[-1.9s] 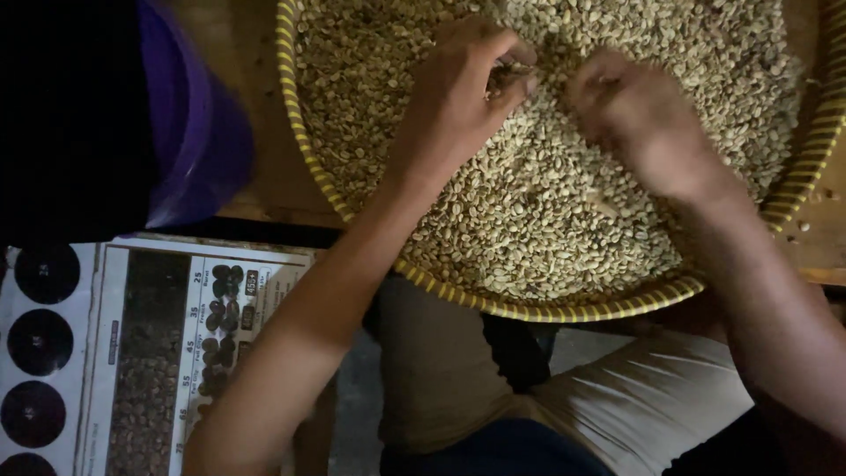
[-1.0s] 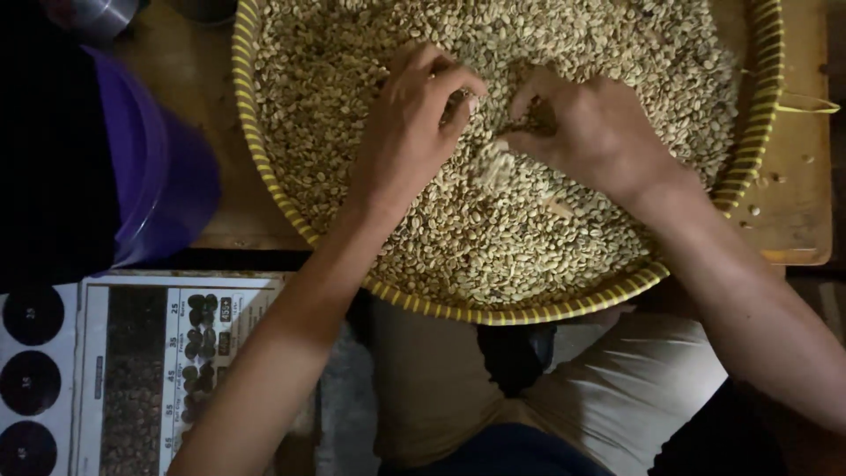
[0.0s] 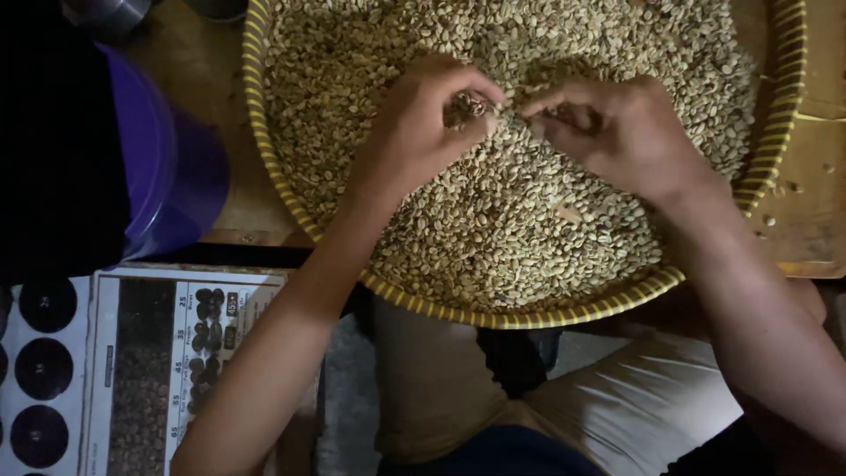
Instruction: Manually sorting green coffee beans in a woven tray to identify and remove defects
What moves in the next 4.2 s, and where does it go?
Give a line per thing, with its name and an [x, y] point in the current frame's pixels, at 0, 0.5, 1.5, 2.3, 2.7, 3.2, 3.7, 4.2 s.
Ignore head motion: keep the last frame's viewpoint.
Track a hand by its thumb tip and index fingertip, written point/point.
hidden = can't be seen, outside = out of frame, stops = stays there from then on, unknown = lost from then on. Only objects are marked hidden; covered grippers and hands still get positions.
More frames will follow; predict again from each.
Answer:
pile of green coffee beans: [509, 122] [504, 128] [504, 129] [505, 129] [505, 128] [504, 127] [500, 130] [491, 129]
left hand: [493, 122]/[492, 103] [493, 126]/[495, 111] [493, 139]/[500, 118] [480, 114]/[489, 101] [474, 107]/[486, 97] [482, 113]/[487, 98] [480, 115]/[485, 102] [468, 101]/[473, 102]
right hand: [536, 134]/[525, 120] [530, 194]/[518, 183] [539, 189]/[518, 181] [545, 138]/[531, 128] [544, 137]/[519, 126] [559, 127]/[526, 111] [532, 161]/[509, 148] [485, 191]/[483, 164]

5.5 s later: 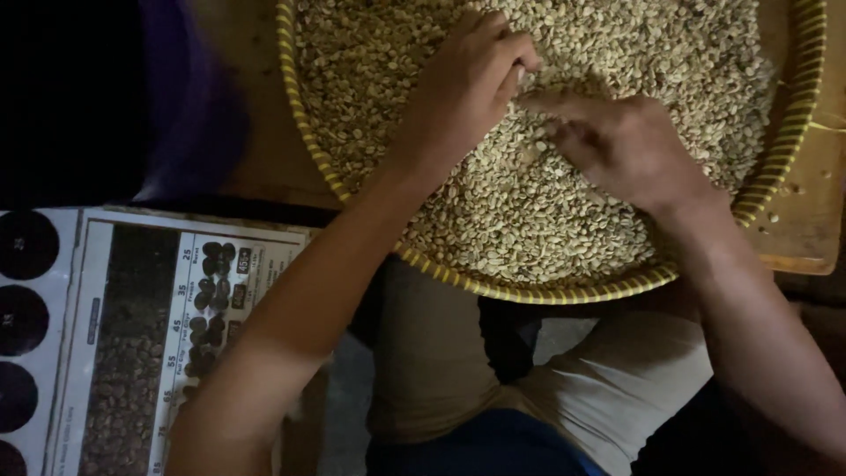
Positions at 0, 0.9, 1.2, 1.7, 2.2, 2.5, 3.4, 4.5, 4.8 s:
pile of green coffee beans: [531, 98] [544, 88] [546, 87] [557, 89] [551, 94] [548, 97] [559, 96] stops
left hand: [518, 70]/[525, 66] [566, 143]/[581, 95] [585, 140]/[560, 126] [559, 66]/[543, 63] [548, 91]/[557, 76] [560, 166]/[561, 126] [554, 125]/[563, 105] [564, 215]/[572, 141] [538, 82]/[568, 65]
right hand: [559, 126]/[532, 110] [677, 85]/[684, 58] [700, 75]/[690, 60] [620, 106]/[592, 87] [596, 140]/[594, 119] [603, 128]/[608, 108] [588, 195]/[579, 182] [671, 101]/[675, 156] [683, 78]/[699, 141]

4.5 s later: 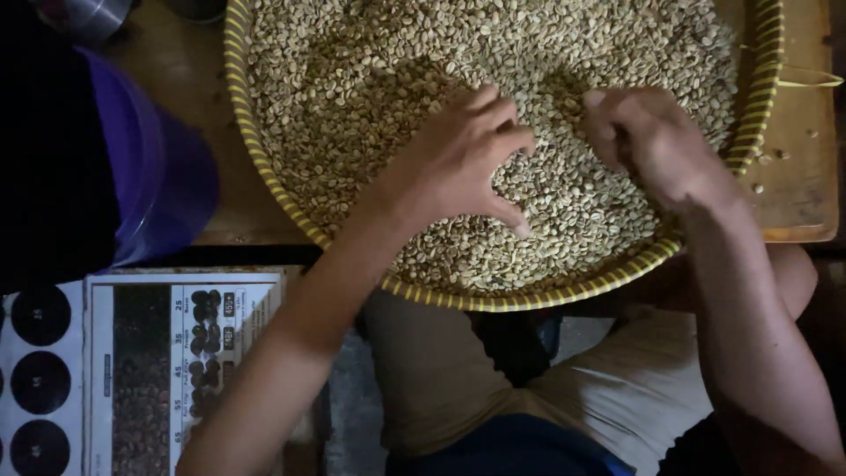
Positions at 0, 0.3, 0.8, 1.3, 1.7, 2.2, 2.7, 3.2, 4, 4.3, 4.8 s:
left hand: [523, 222]/[520, 148] [473, 99]/[496, 79] [515, 148]/[525, 134] [536, 193]/[543, 180] [545, 213]/[551, 204] [557, 210]/[541, 218] [519, 137]/[521, 135] [479, 87]/[479, 84] [473, 80]/[483, 78] [445, 63]/[462, 56] [489, 84]/[472, 60]
right hand: [599, 100]/[613, 153] [609, 74]/[635, 135] [561, 151]/[573, 140] [571, 157]/[571, 148] [574, 153]/[572, 145] [578, 154]/[573, 146] [569, 153]/[565, 139] [504, 88]/[507, 108] outside/[618, 7] [554, 24]/[551, 48] [504, 86]/[527, 62]

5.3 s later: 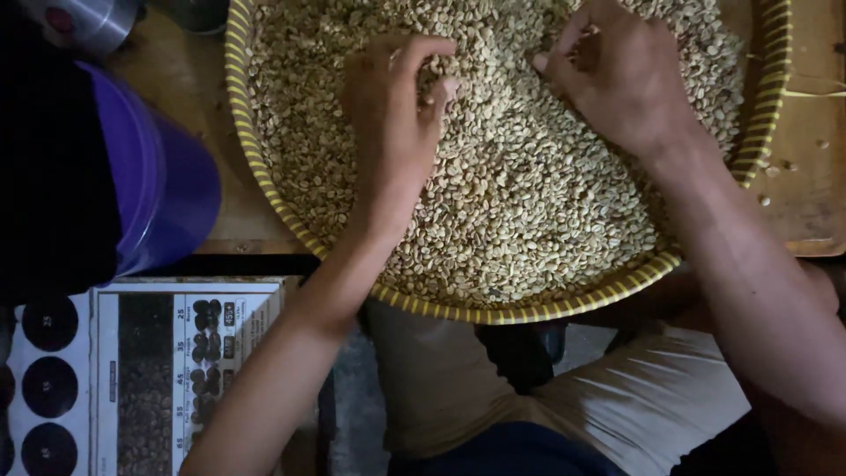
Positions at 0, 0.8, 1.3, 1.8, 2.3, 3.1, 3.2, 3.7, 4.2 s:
left hand: [447, 82]/[445, 45] [453, 76]/[435, 57] [454, 82]/[446, 72] [529, 176]/[513, 127] [514, 141]/[494, 98] [448, 73]/[456, 62] [446, 71]/[455, 62] [465, 97]/[462, 70] [459, 92]/[462, 71]
right hand: [544, 57]/[559, 62] [490, 188]/[477, 169] [504, 157]/[489, 157] [565, 57]/[580, 89] [563, 42]/[581, 72] [470, 210]/[467, 175] [485, 141]/[484, 132] [505, 150]/[503, 127] [511, 144]/[495, 131]

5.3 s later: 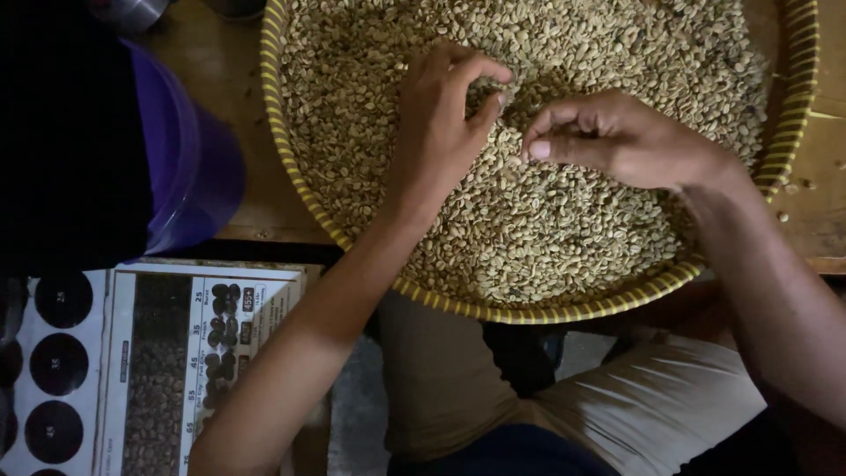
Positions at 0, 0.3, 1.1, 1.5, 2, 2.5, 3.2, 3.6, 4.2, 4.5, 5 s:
pile of green coffee beans: [521, 118] [527, 119] [526, 122] [529, 122] [530, 121] [529, 116] [537, 75] [552, 82] [537, 94] [546, 80] [527, 82]
left hand: [501, 97]/[500, 77] [551, 164]/[557, 119] [494, 95]/[511, 81] [490, 95]/[511, 81] [498, 115]/[520, 78] [552, 146]/[546, 125] [468, 39]/[484, 16] [598, 109]/outside outside [472, 72]/[490, 7] [469, 86]/[487, 46]
right hand: [542, 156]/[536, 160] [649, 47]/[659, 80] [560, 103]/[559, 110] [580, 88]/[558, 68] [584, 108]/[551, 113] [704, 58]/[713, 28] [598, 100]/[561, 71] [723, 24]/outside [724, 42]/[703, 9] [620, 52]/[597, 48] [531, 73]/[522, 47]

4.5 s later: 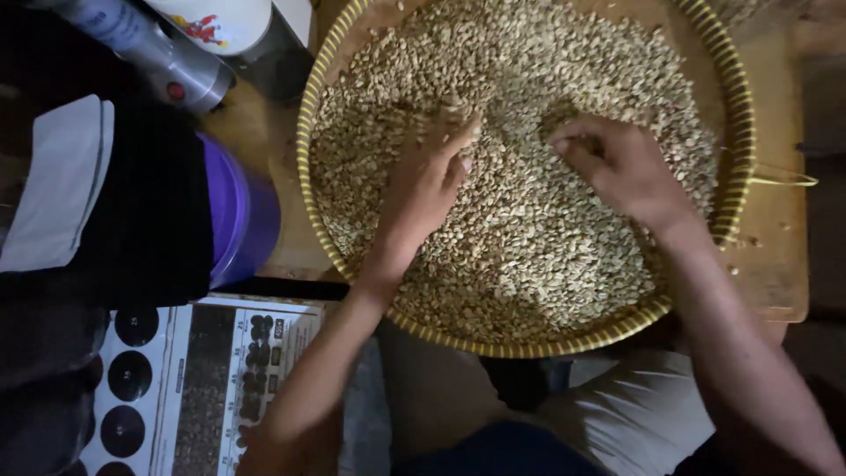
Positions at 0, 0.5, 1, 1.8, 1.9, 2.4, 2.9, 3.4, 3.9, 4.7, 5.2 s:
pile of green coffee beans: [512, 165] [496, 167] [478, 171] [491, 170] [492, 169] [496, 174] [493, 176] [496, 176] [493, 180] stops
left hand: [456, 154]/[467, 110] [452, 167]/[463, 142] [434, 160]/[447, 142] [437, 152]/[439, 141] [455, 164]/[453, 150] [477, 194]/[479, 178] [456, 183]/[461, 172] [459, 217]/[457, 207] [466, 195]/[462, 182] [477, 206]/[470, 203] [450, 170]/[446, 161]
right hand: [563, 150]/[548, 144] [500, 159]/[492, 140] [489, 171]/[478, 170] [505, 169]/[493, 160] [496, 190]/[493, 182] [509, 193]/[498, 185] [498, 199]/[488, 192] [506, 189]/[492, 184] [499, 189]/[491, 184] [511, 160]/[510, 172] [478, 253]/[518, 240]

